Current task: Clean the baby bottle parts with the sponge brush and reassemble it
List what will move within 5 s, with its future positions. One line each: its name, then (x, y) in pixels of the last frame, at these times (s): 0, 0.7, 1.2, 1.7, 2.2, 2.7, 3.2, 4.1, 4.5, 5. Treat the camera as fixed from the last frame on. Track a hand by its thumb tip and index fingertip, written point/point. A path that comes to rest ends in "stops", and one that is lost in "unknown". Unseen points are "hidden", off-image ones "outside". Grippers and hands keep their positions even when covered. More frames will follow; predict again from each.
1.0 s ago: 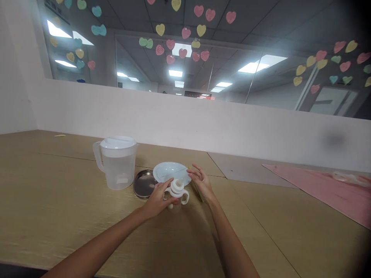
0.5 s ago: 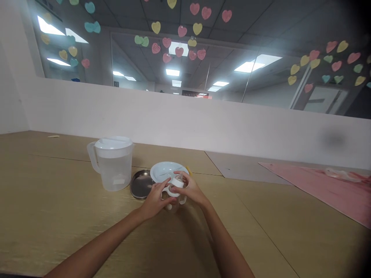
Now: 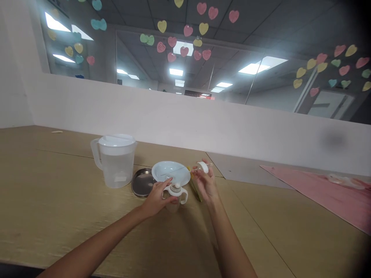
white screw collar ring: (203, 167) (197, 171) (185, 176) (179, 177) (167, 182) (169, 183) (172, 183) (170, 181) stops
clear plastic pitcher: (118, 161) (118, 161) (118, 161) (118, 161) (118, 161) (118, 161) (118, 161) (118, 161) (118, 161) (127, 160)
left hand: (177, 197)/(172, 178) (176, 197)/(173, 178) (176, 197)/(173, 178) (174, 194)/(170, 171) (170, 187)/(170, 173) (170, 189)/(171, 174) (170, 189)/(173, 174) (163, 177)/(163, 173) (126, 163)/(114, 153) unknown
right hand: (197, 170)/(203, 160) (191, 169)/(199, 166) (179, 176)/(183, 172) (182, 174)/(179, 172) (171, 181)/(167, 177) (174, 179)/(170, 178) (179, 174)/(175, 175) (184, 178)/(182, 173) (184, 177)/(184, 172) (188, 176)/(187, 174)

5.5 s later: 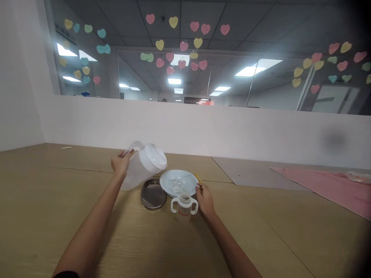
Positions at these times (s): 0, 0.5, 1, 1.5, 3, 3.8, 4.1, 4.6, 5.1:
clear plastic pitcher: (143, 172) (149, 171) (151, 172) (160, 176) (129, 172) stops
yellow sponge brush with green handle: (199, 182) (199, 182) (199, 182) (199, 182) (208, 181) (210, 174) (207, 173) (199, 173) (190, 179)
bottle straw with white weighted ball: hidden hidden hidden hidden hidden hidden (180, 178) (182, 165) (181, 166)
right hand: (198, 187)/(196, 183) (202, 189)/(201, 188) (201, 195)/(200, 193) (199, 197)/(199, 194) (208, 191)/(208, 184) (205, 185)/(207, 178) (202, 185)/(204, 178) (199, 187)/(196, 180) (199, 188)/(193, 182)

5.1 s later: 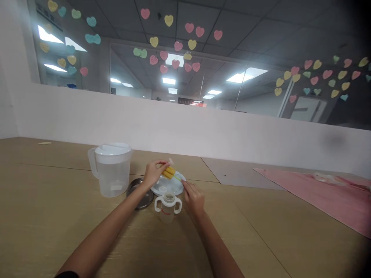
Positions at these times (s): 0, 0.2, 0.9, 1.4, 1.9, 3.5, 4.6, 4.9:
yellow sponge brush with green handle: (173, 176) (175, 172) (179, 170) (182, 171) (181, 171) stops
bottle straw with white weighted ball: (169, 164) (167, 163) (165, 174) (167, 174) (167, 174) (134, 193) (139, 195) (139, 195)
clear bottle cap: hidden hidden hidden hidden hidden hidden (163, 167) (165, 159)
left hand: (169, 163)/(168, 163) (167, 160)/(167, 161) (169, 166)/(166, 166) (170, 166)/(168, 166) (169, 163)/(169, 167) (149, 174)/(140, 175) (162, 170)/(164, 164) (162, 159)/(164, 156)

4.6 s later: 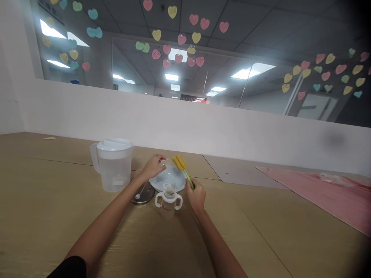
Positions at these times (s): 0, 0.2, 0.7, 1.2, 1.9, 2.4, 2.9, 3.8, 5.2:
yellow sponge brush with green handle: (183, 168) (181, 169) (177, 174) (177, 170) (176, 171) (176, 171) (185, 168) (177, 172) (177, 170)
clear bottle cap: (164, 163) (168, 156) (172, 167) (164, 158) (143, 173) (142, 175) (140, 179) stops
clear silicone nipple: hidden hidden hidden hidden hidden hidden (171, 183) (169, 161) (144, 175)
left hand: (163, 166)/(165, 160) (164, 155)/(165, 152) (173, 162)/(172, 163) (168, 158)/(168, 151) (143, 174)/(148, 168) (147, 176)/(151, 165) (174, 185)/(175, 182) (168, 157)/(170, 156) (148, 183)/(147, 178)

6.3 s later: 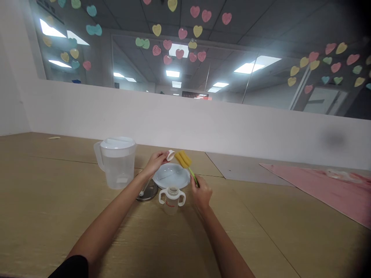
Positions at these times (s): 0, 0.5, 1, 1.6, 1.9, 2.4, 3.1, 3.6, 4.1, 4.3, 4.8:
baby bottle with white handles: (172, 200) (172, 200) (172, 200) (172, 200) (172, 200) (173, 201) (156, 158) (166, 164) (157, 156) (159, 160) (185, 194)
white screw collar ring: (170, 155) (172, 158) (159, 165) (138, 187) stops
yellow sponge brush with green handle: (187, 164) (185, 170) (189, 166) (183, 166) (183, 167) (186, 165) (174, 165) (181, 175) (185, 169) (197, 164) (195, 179)
left hand: (170, 151)/(170, 155) (174, 162)/(173, 150) (161, 168)/(158, 163) (142, 190)/(143, 183) (150, 179)/(148, 176) (174, 207)/(178, 192) (164, 165)/(165, 151) (168, 169)/(178, 165) (163, 160)/(171, 157) (163, 162)/(169, 153) (192, 195)/(192, 173)
right hand: (192, 176)/(192, 175) (188, 178)/(188, 178) (192, 175)/(191, 178) (191, 176)/(192, 179) (191, 176)/(191, 179) (193, 176)/(192, 178) (188, 177)/(187, 172) (183, 180)/(181, 174) (194, 179)/(195, 179) (202, 177)/(203, 180) (197, 188)/(197, 189)

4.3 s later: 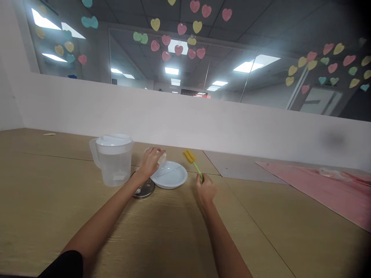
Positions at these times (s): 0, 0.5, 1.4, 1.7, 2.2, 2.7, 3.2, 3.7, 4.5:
baby bottle with white handles: (156, 158) (181, 191) (176, 198) stops
yellow sponge brush with green handle: (192, 161) (190, 176) (190, 182) stops
bottle straw with white weighted ball: (142, 185) (142, 185) (142, 185) (142, 185) (142, 185) (142, 185) (141, 187) (149, 179) (165, 164)
thin wire straw brush: (170, 171) hidden hidden (176, 170) (183, 168) (192, 172) (189, 172) (189, 173) (174, 171)
left hand: (160, 159)/(166, 151) (188, 193)/(188, 171) (178, 171)/(176, 172) (177, 173)/(176, 170) (184, 174)/(185, 177) (148, 172)/(147, 173) (150, 179)/(148, 175) unknown
right hand: (199, 174)/(199, 177) (193, 185)/(193, 186) (189, 185)/(190, 189) (193, 180)/(192, 185) (192, 168)/(186, 172) (205, 168)/(199, 171) (205, 168)/(199, 171) (207, 168)/(200, 172) (181, 187)/(174, 181)

